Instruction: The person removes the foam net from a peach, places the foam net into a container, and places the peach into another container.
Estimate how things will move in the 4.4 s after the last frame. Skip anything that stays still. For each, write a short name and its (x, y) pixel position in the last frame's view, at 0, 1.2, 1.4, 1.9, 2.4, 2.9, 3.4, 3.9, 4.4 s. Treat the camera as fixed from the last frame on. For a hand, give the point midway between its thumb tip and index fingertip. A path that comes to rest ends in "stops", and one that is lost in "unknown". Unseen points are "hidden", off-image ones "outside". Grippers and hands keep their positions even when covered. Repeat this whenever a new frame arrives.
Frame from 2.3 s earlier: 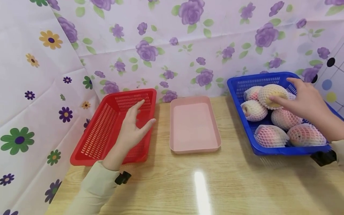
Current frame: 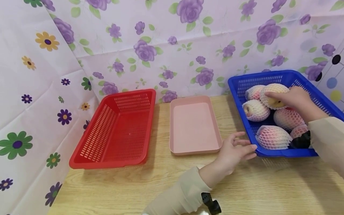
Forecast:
yellow peach: (275, 96) (274, 96) (274, 97) (273, 94) (274, 89) (280, 88) (278, 94) (273, 102) (263, 110)
white foam net: (274, 95) (273, 96) (273, 96) (272, 94) (274, 88) (280, 87) (278, 94) (273, 102) (263, 110)
left hand: (247, 139) (247, 138) (247, 138) (247, 138) (247, 138) (247, 137) (245, 136) (245, 136) (228, 127)

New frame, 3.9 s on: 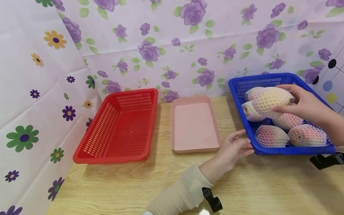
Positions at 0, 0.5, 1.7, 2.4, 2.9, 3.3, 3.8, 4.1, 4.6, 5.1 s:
yellow peach: (271, 102) (262, 109) (238, 128) (226, 131) (219, 144) (214, 154) (211, 165) (209, 171) (208, 174) (209, 174)
white foam net: (271, 102) (262, 109) (238, 128) (226, 131) (219, 144) (214, 154) (211, 165) (209, 171) (208, 174) (209, 174)
left hand: (245, 134) (229, 126) (223, 127) (215, 131) (209, 142) (206, 152) (205, 164) (204, 169) (203, 173) (203, 173)
right hand: (269, 97) (260, 104) (236, 122) (227, 127) (220, 137) (215, 146) (213, 157) (209, 164) stops

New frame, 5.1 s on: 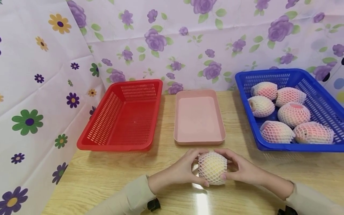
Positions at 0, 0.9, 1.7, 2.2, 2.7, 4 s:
yellow peach: (212, 168) (208, 167) (208, 166) (208, 163) (207, 157) (206, 153)
white foam net: (212, 168) (209, 167) (208, 166) (208, 163) (207, 157) (207, 153)
left hand: (206, 166) (199, 158) (200, 163) (202, 160) (201, 155) (198, 148)
right hand: (214, 160) (216, 161) (212, 163) (212, 160) (213, 156) (210, 149)

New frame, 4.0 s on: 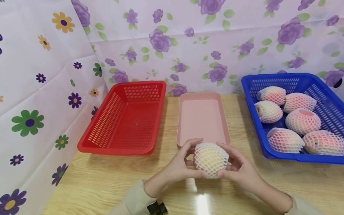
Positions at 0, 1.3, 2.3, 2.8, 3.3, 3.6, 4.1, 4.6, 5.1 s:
yellow peach: (210, 159) (207, 161) (202, 160) (198, 159) (195, 161) (193, 159) (185, 150) (169, 123) (150, 93)
white foam net: (211, 159) (213, 161) (213, 162) (215, 162) (216, 162) (216, 160) (218, 149) (219, 128) (212, 108)
left hand: (202, 154) (204, 157) (201, 156) (195, 155) (194, 157) (192, 156) (183, 147) (167, 121) (149, 93)
right hand: (214, 155) (219, 158) (220, 159) (222, 159) (225, 157) (225, 153) (228, 140) (230, 123) (222, 102)

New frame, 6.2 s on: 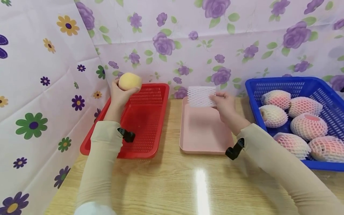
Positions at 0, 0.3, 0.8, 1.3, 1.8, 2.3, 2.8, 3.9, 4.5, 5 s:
yellow peach: (130, 84) (129, 89) (131, 103) (131, 109) (132, 111) stops
white foam net: (202, 97) (198, 100) (195, 103) (194, 108) (197, 109) stops
left hand: (129, 84) (128, 90) (126, 102) (129, 108) (129, 109) (130, 104) (134, 94) (174, 95) (196, 107) (216, 118)
right hand: (209, 95) (204, 98) (202, 102) (203, 107) (205, 106) (203, 102) (204, 94) (231, 95) (256, 112) (277, 120)

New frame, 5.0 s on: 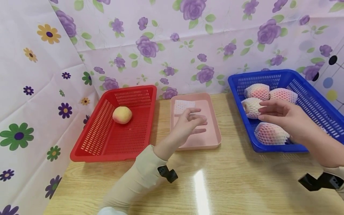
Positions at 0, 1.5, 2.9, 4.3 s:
pink peach in foam net: (271, 134) (271, 134) (266, 133) (270, 127)
left hand: (200, 114) (247, 136) stops
right hand: (255, 111) (269, 124) (259, 128) (265, 123)

